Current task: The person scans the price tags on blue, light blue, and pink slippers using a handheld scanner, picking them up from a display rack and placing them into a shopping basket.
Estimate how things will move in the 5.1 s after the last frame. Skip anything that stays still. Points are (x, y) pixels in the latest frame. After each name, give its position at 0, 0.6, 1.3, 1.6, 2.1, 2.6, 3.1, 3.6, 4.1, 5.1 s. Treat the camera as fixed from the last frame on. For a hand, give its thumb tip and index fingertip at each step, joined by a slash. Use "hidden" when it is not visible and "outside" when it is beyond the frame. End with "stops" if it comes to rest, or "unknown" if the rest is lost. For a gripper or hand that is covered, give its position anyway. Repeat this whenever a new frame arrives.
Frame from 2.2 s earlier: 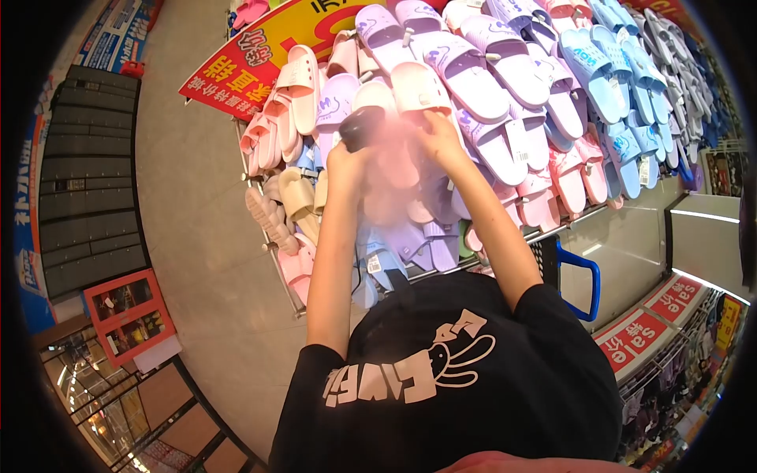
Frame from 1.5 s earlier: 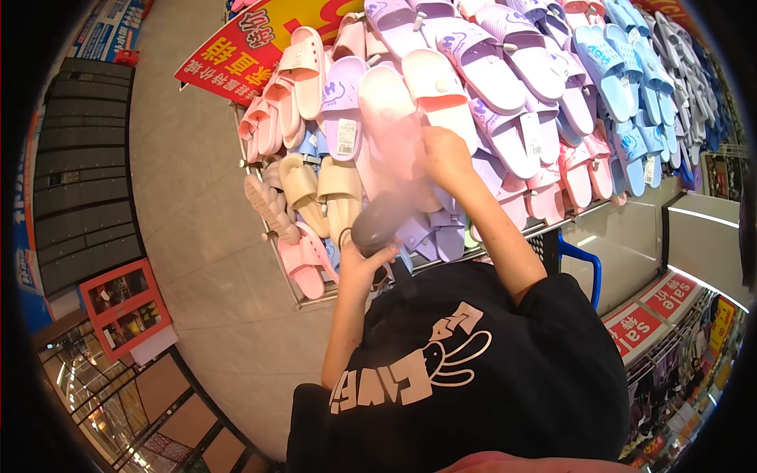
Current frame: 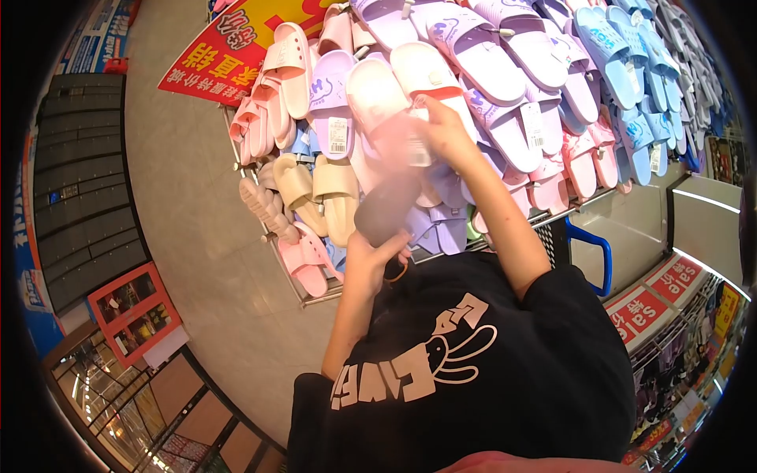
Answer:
black handheld barcode scanner: (387, 215) (425, 194) (426, 214) (445, 269) (443, 342) (443, 384) (436, 371) (451, 352) (431, 335) (434, 336)
left hand: (405, 233)/(400, 224) (434, 221)/(426, 203) (433, 233)/(425, 210) (436, 291)/(430, 271) (431, 358)/(432, 342) (433, 394)/(432, 382) (445, 373)/(441, 372) (454, 354)/(454, 356) (433, 341)/(433, 341) (437, 341)/(437, 340)
right hand: (410, 118)/(416, 100) (429, 118)/(416, 102) (436, 121)/(428, 111) (500, 172)/(496, 160) (473, 300)/(478, 292) (474, 359)/(477, 359) (494, 348)/(495, 346) (504, 298)/(503, 301) (496, 240)/(497, 236) (486, 249)/(485, 245)

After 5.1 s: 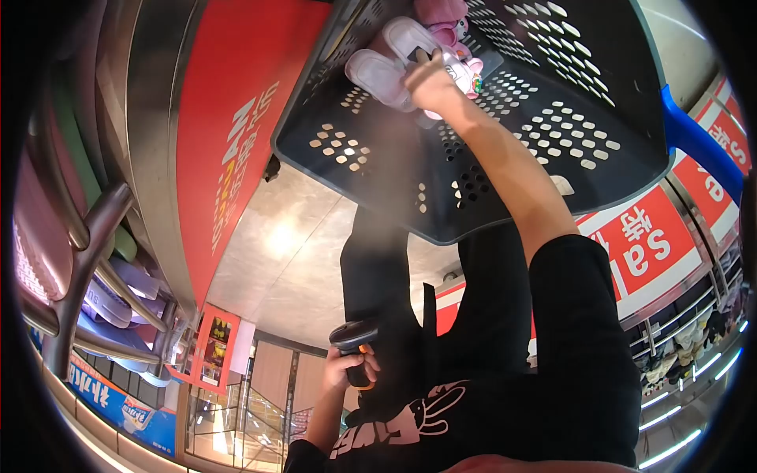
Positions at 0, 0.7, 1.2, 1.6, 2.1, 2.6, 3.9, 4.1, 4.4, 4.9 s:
black handheld barcode scanner: (354, 344) (352, 343) (365, 348) (376, 361) (408, 456) outside (710, 379) hidden hidden (706, 333)
black shopping basket with blue handle: (473, 112) (473, 112) (473, 112) (473, 112) (473, 112) (507, 98) (430, 203) (441, 196) (432, 167) (392, 201)
pair of light pink cartoon-print slippers: (396, 65) (425, 99) (427, 103) (482, 142) stops
left hand: (359, 358)/(366, 346) (358, 358)/(367, 348) (370, 363)/(378, 354) (382, 364)/(391, 360) (436, 467)/(460, 446) outside (694, 385)/(686, 389) unknown
right hand: (418, 89)/(414, 81) (420, 110)/(424, 103) (414, 99)/(418, 83) (511, 207)/(515, 189) unknown

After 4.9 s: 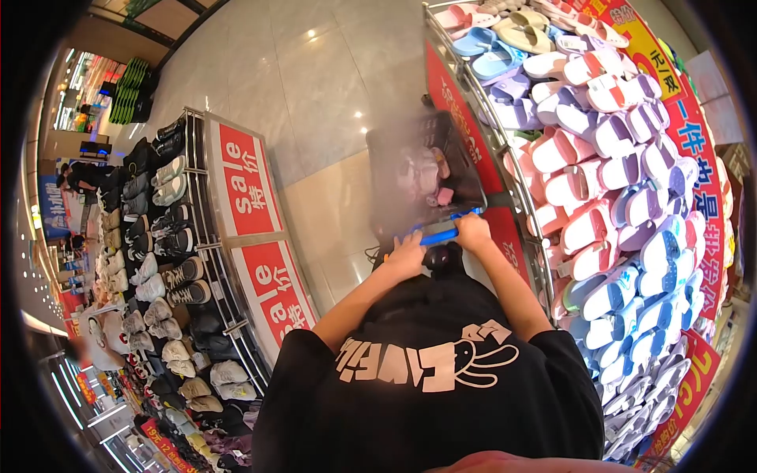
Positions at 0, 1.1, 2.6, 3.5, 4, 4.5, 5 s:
black handheld barcode scanner: (439, 257) (369, 126) (326, 16) outside outside outside outside
black shopping basket with blue handle: (423, 177) (383, 86) (378, 10) outside outside (451, 10) (452, 3)
left hand: (419, 258)/(423, 247) (362, 126)/(363, 122) (318, 17)/(324, 18) outside outside outside outside
right hand: (462, 233)/(460, 229) (405, 119)/(400, 117) (350, 32)/(354, 34) outside outside (393, 2)/(397, 3) outside

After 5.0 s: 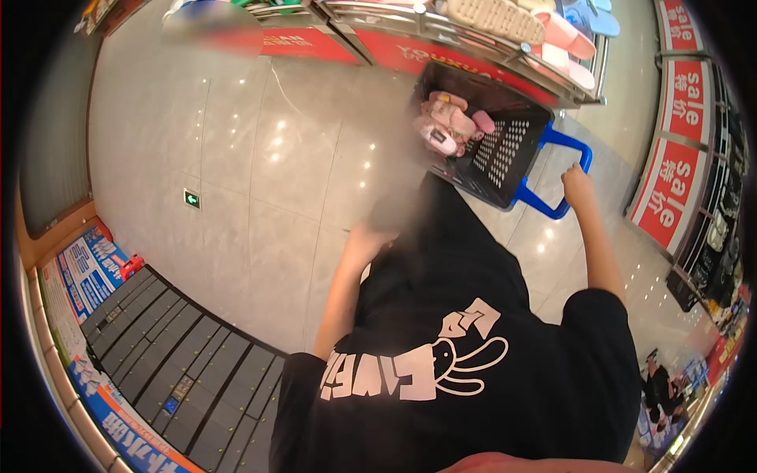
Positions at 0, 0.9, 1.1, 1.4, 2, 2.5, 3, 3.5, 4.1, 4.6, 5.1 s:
black handheld barcode scanner: (388, 219) (372, 169) (372, 167) (375, 167) (377, 167) (387, 166) (413, 99) (336, 14) outside outside outside
pair of light pink cartoon-print slippers: (438, 136) (438, 136) (438, 136) (435, 134) (427, 134) (464, 153) (517, 153) outside outside outside outside
left hand: (396, 232)/(393, 225) (383, 173)/(384, 179) (379, 172)/(378, 177) (377, 171)/(374, 172) (380, 172)/(377, 173) (395, 171)/(392, 173) (405, 111)/(407, 108) (335, 28)/(341, 24) (318, 8)/(329, 4) outside outside
right hand: (570, 186)/(568, 187) (469, 160)/(468, 163) (463, 148)/(462, 150) (446, 124)/(453, 123) (425, 120)/(430, 118) (479, 142)/(481, 142) (532, 154)/(528, 148) outside outside outside outside

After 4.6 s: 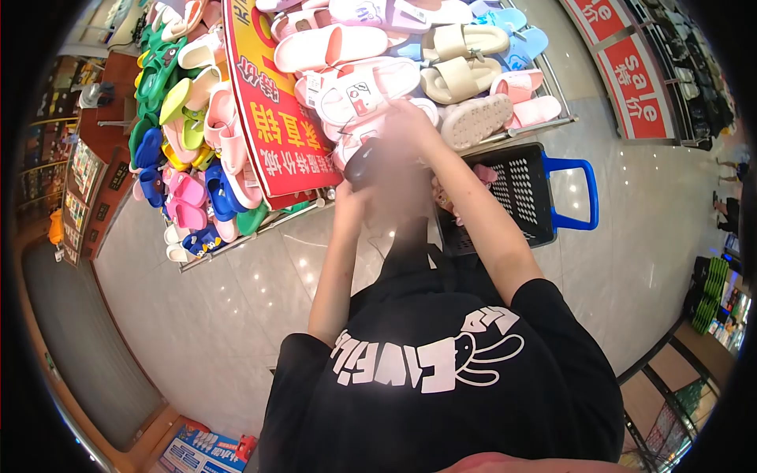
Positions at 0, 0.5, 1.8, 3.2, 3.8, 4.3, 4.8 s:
black handheld barcode scanner: (367, 166) (379, 182) (397, 202) (422, 259) (451, 311) (456, 331) (457, 336)
pair of light pink cartoon-print slippers: (369, 112) (386, 124) stops
left hand: (376, 190)/(375, 173) (386, 198)/(383, 182) (408, 223)/(409, 221) (427, 271)/(423, 266) (458, 317)/(447, 316) (459, 342)/(452, 337) (459, 349)/(453, 343)
right hand: (384, 118)/(381, 106) (424, 112)/(422, 105) (401, 139)/(386, 141) (561, 248)/(556, 247) (680, 372)/(682, 370) (643, 448)/(651, 446) (618, 467)/(628, 466)

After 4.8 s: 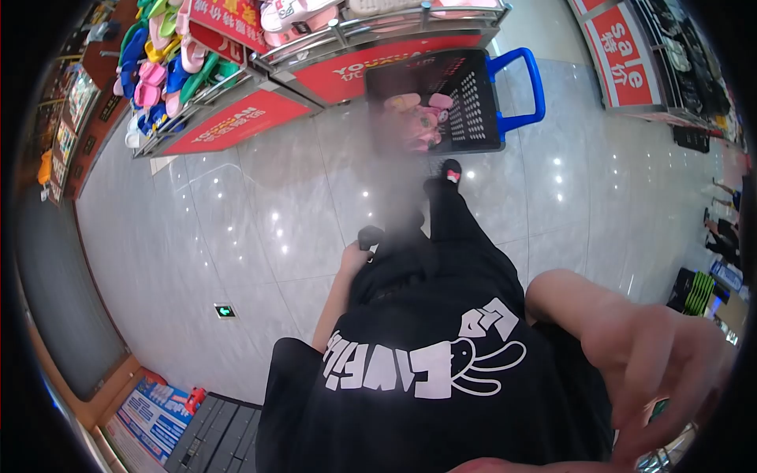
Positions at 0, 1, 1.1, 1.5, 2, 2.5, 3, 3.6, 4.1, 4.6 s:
black handheld barcode scanner: (370, 239) (438, 214) (452, 200) (457, 192) (413, 222) (396, 253) (306, 246) (256, 225) (245, 236) (277, 233)
black shopping basket with blue handle: (434, 103) (435, 103) (432, 103) (387, 108) (336, 132) (314, 146) (288, 153) (291, 142) (287, 141) (329, 155)
left hand: (370, 255)/(365, 248) (450, 226)/(437, 223) (465, 212)/(451, 208) (470, 199)/(456, 191) (431, 232)/(423, 229) (411, 256)/(407, 255) (314, 252)/(314, 251) (257, 234)/(260, 229) (246, 246)/(247, 242) (274, 244)/(270, 232)
right hand: (622, 456)/(649, 453) (515, 83)/(516, 85) (509, 83)/(512, 85) (448, 80)/(457, 85) (381, 90)/(392, 94) (349, 102)/(359, 104) (330, 108)/(338, 112) (352, 121)/(357, 128) (353, 127)/(363, 125) (319, 164)/(322, 163)

